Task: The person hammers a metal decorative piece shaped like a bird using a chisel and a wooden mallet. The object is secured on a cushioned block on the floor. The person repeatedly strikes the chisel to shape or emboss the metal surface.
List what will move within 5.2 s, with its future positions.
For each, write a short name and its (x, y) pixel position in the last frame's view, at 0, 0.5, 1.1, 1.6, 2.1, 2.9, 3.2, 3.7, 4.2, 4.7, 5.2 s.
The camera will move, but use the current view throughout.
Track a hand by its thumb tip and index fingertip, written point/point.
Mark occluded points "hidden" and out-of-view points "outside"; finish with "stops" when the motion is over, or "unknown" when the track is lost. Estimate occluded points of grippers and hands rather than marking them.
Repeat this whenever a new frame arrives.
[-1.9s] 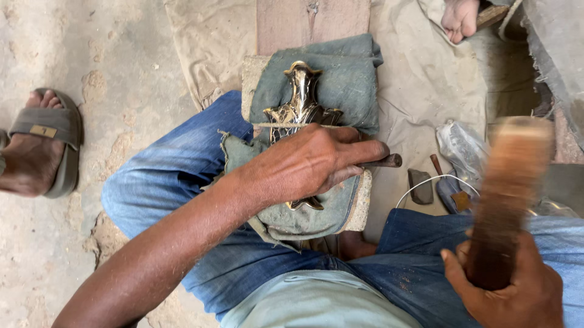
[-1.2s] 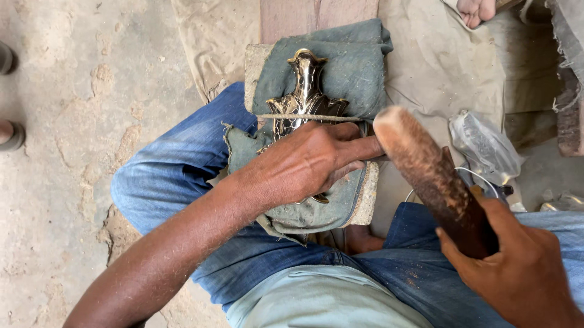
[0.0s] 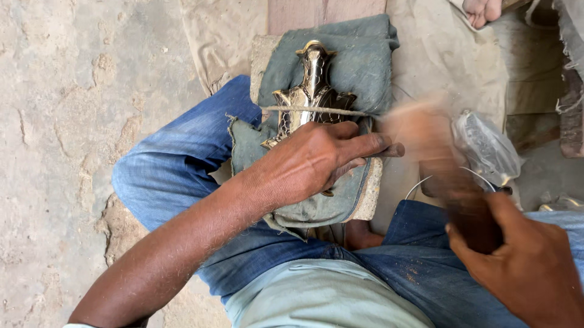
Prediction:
wooden mallet stick: (445, 175) (443, 168) (423, 170) (482, 179) (486, 192) (439, 197) (494, 204) (409, 194) (418, 193) (393, 170) (457, 168)
small steel chisel: (381, 152) (373, 157) (366, 157) (365, 159) (367, 170) (362, 171) (367, 173) (354, 171) (350, 167) (333, 169) (310, 137)
left hand: (357, 167)/(388, 142) (351, 167)/(371, 146) (352, 165)/(371, 141) (350, 170)/(370, 146) (335, 167)/(376, 160) (329, 162)/(372, 155) (329, 170)/(370, 164) (316, 165)/(369, 156) (331, 176)/(351, 156) (322, 182)/(327, 168) (317, 151)/(317, 125)
right hand: (447, 229)/(476, 201) (435, 223)/(462, 194) (427, 224)/(450, 197) (424, 232)/(458, 209) (419, 237)/(450, 221) (404, 238)/(432, 231) (407, 232)/(435, 225) (409, 238)/(435, 216) (411, 237)/(438, 213) (407, 228)/(425, 201) (424, 206)/(428, 171)

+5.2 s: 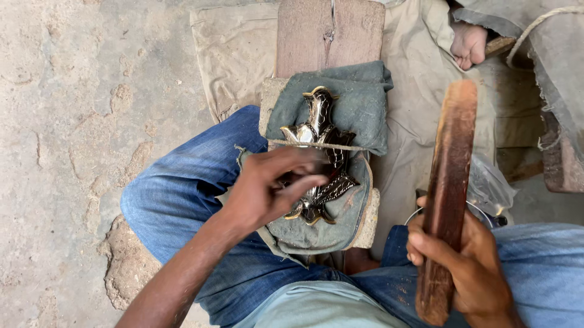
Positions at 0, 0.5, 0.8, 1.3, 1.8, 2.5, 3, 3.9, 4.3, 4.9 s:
wooden mallet stick: (448, 202) (494, 220) (504, 240) (507, 252) (496, 253) (432, 245) (499, 255) (485, 252) (482, 238) (490, 256)
small steel chisel: (315, 170) (385, 174) (384, 178) (384, 180) (380, 179) (380, 188) (382, 186) (380, 185) (378, 185) (375, 191)
left hand: (321, 184)/(321, 160) (374, 193)/(401, 162) (371, 194)/(399, 163) (360, 195)/(381, 173) (371, 197)/(400, 170) (366, 201)/(394, 180) (359, 199)/(386, 180) (363, 195)/(391, 176) (362, 181)/(392, 173) (361, 180)/(386, 178)
right hand: (418, 237)/(421, 204) (447, 291)/(456, 253) (456, 305)/(454, 275) (450, 309)/(463, 277) (448, 313)/(463, 281) (432, 306)/(446, 282) (434, 301)/(447, 271) (429, 288)/(436, 272) (429, 280)/(436, 258) (425, 283)/(433, 260)

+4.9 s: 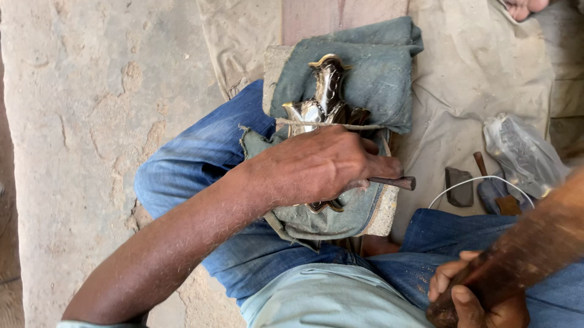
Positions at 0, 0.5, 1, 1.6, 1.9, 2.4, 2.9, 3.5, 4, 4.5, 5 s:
wooden mallet stick: (520, 251) (443, 225) (527, 193) (576, 27) (564, 102) (560, 99) (566, 96) outside (513, 55) outside (522, 16)
small steel chisel: (387, 181) (386, 180) (343, 155) (350, 12) (391, 47) (394, 47) (387, 44) (383, 40) (358, 35) (354, 32) (333, 43)
left hand: (370, 169)/(400, 166) (369, 167)/(418, 170) (332, 176)/(343, 153) (348, 37)/outside (361, 39)/(390, 34) (352, 41)/(405, 31) (356, 49)/(403, 29) (367, 59)/(392, 22) (350, 53)/(363, 15) (347, 57)/(354, 14) (343, 55)/(345, 20)
right hand: (442, 276)/(453, 251) (441, 271)/(447, 247) (461, 247)/(464, 221) (502, 142)/(535, 91) (486, 181)/(518, 145) (499, 160)/(544, 124) (525, 129)/(570, 104) (536, 118)/(565, 97) (572, 102)/outside outside outside

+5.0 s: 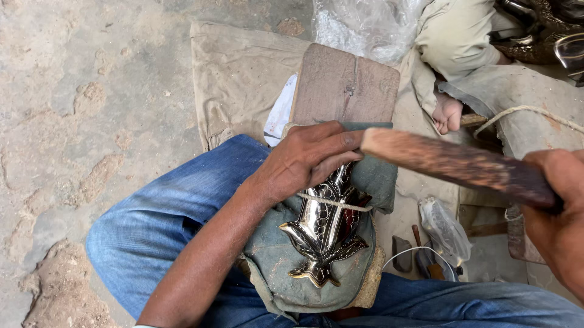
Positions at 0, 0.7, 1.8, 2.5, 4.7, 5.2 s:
wooden mallet stick: (461, 168) (484, 141) (524, 106) (576, 81) (488, 121) (475, 139)
small steel chisel: (354, 151) (349, 140) (346, 139) (341, 137) (341, 131) (345, 135)
left hand: (359, 163)/(369, 140) (351, 155)/(355, 128) (349, 155)/(347, 134) (344, 153)/(346, 134) (347, 151)/(348, 124) (349, 154)/(352, 125)
right hand: (508, 187)/(520, 160) (504, 167)/(517, 144) (527, 161)/(537, 153) (510, 148)/(536, 145) (554, 172)/(566, 150) (522, 165)/(544, 148)

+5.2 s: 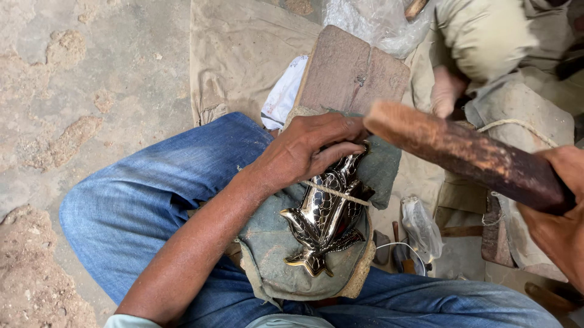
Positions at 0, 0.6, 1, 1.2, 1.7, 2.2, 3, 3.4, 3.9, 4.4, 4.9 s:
wooden mallet stick: (470, 155) (471, 155) (511, 129) (550, 106) (469, 156) (480, 132) (480, 134) outside (546, 95) (402, 99) (404, 122)
small steel chisel: (360, 134) (364, 135) (367, 133) (367, 137) (366, 138) (366, 128) (340, 117) (344, 125) (313, 108) (364, 130) (301, 124)
left hand: (360, 154)/(369, 125) (361, 156)/(368, 122) (361, 156)/(372, 119) (361, 158)/(373, 122) (362, 156)/(374, 120) (360, 153)/(372, 118) (344, 138)/(347, 102) (345, 140)/(354, 116) (323, 124)/(329, 104) (357, 139)/(357, 120) (311, 135)/(308, 121)
right hand: (511, 186)/(530, 173) (544, 182)/(528, 163) (544, 196)/(517, 180) (546, 193)/(518, 175) (545, 192)/(511, 178) (531, 185)/(531, 174) (501, 177)/(517, 151) (512, 149)/(536, 138) (479, 165)/(505, 150) (370, 155)/(381, 149) (360, 165)/(370, 162)

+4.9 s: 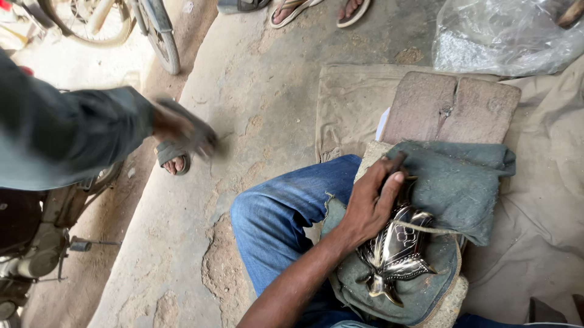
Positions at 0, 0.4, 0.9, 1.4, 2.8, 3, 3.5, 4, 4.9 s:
wooden mallet stick: outside outside outside (571, 319) (514, 286) (510, 284) (551, 300) outside (524, 304)
small steel chisel: (394, 166) (391, 172) (429, 168) (463, 199) (468, 212) (470, 210) (468, 213) (472, 215) (468, 221)
left hand: (403, 175)/(404, 162) (394, 180)/(396, 167) (425, 190)/(430, 170) (442, 200)/(469, 191) (440, 210)/(477, 205) (448, 211)/(485, 203) (448, 207)/(482, 205) (455, 206)/(489, 215) (445, 199)/(483, 214)
right hand: (539, 212)/(562, 208) (571, 243)/outside outside outside outside/(528, 317) outside/(522, 319) outside outside outside

